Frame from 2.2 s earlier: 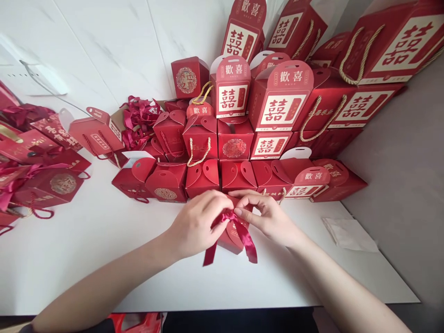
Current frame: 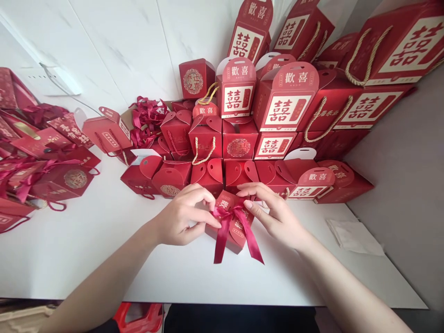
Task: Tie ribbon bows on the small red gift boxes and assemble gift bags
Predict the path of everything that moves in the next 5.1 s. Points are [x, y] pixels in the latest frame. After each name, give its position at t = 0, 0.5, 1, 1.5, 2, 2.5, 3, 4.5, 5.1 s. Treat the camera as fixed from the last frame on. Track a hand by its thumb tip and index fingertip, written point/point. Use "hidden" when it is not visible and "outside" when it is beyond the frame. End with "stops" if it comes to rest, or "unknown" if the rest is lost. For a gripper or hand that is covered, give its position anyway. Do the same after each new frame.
small red gift box with ribbon bow: [230, 223] [228, 223] [227, 223] [226, 225] [223, 224] [228, 224] [226, 226] [220, 226] [222, 227]
left hand: [203, 216]/[220, 227] [205, 212]/[223, 214] [206, 208]/[225, 210] [220, 212]/[213, 213] [227, 228]/[215, 213] [225, 230]/[209, 220] [225, 229]/[208, 220] [218, 211]/[204, 219] [221, 207]/[203, 220]
right hand: [247, 203]/[238, 198] [241, 215]/[246, 222] [238, 218]/[248, 222] [240, 218]/[248, 223] [242, 220]/[250, 229] [253, 197]/[245, 206] [232, 210]/[238, 219] [234, 230]/[232, 218] [238, 213]/[257, 229]

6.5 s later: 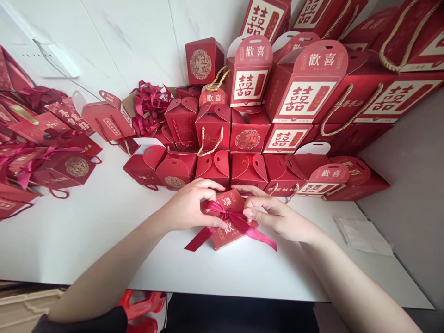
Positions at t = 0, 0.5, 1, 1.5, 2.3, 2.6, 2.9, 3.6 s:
left hand: [228, 229]/[205, 212] [230, 221]/[208, 208] [229, 203]/[215, 209] [231, 198]/[212, 209] [231, 210]/[213, 205] [236, 213]/[218, 209] [234, 217]/[217, 208] [221, 199]/[209, 208]
right hand: [245, 212]/[253, 226] [248, 207]/[254, 219] [260, 197]/[252, 200] [256, 225]/[269, 236] [254, 202]/[249, 200] [242, 206]/[252, 218] [239, 198]/[252, 211] [229, 212]/[228, 210]

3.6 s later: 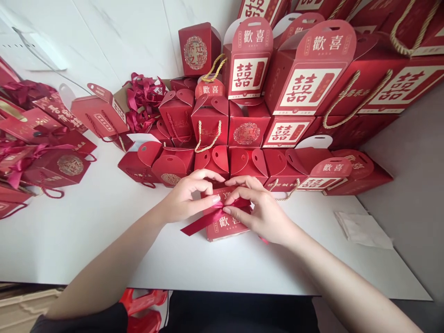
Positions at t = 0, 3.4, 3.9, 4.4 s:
small red gift box with ribbon bow: [227, 216] [73, 153] stops
small red gift box with petal flaps and cord handle: [139, 161] [139, 161] [134, 165] [170, 203]
left hand: [219, 197]/[206, 206] [91, 151]/[75, 138] [118, 156]/[120, 159] [135, 175]/[130, 198]

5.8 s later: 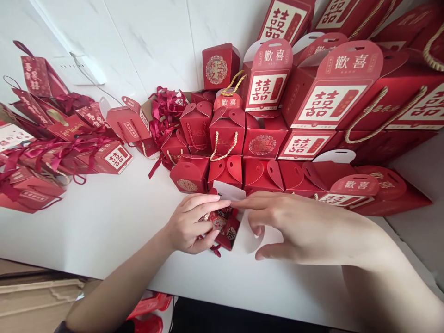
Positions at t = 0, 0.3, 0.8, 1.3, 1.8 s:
left hand: [215, 229]/[213, 232] [215, 231]/[224, 217] [221, 236]/[224, 211] [186, 194]/[192, 189] [211, 222]/[218, 183]
right hand: [259, 253]/[263, 244] [240, 217]/[232, 208] [237, 203]/[221, 186] [240, 213]/[234, 218] [225, 225]/[227, 223]

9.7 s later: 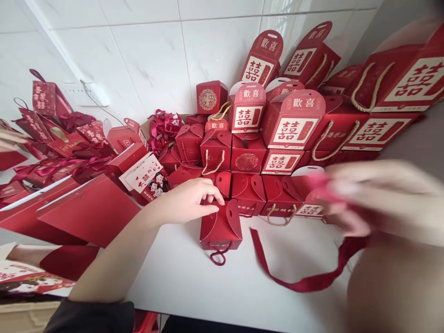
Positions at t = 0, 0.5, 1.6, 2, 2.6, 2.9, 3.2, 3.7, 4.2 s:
long red satin ribbon: [265, 246] [290, 279] [265, 253] [267, 255] [268, 256] [267, 256] [254, 232] [208, 209] [194, 204]
left hand: [219, 207]/[223, 208] [226, 211]/[229, 212] [212, 223]/[217, 193] unknown

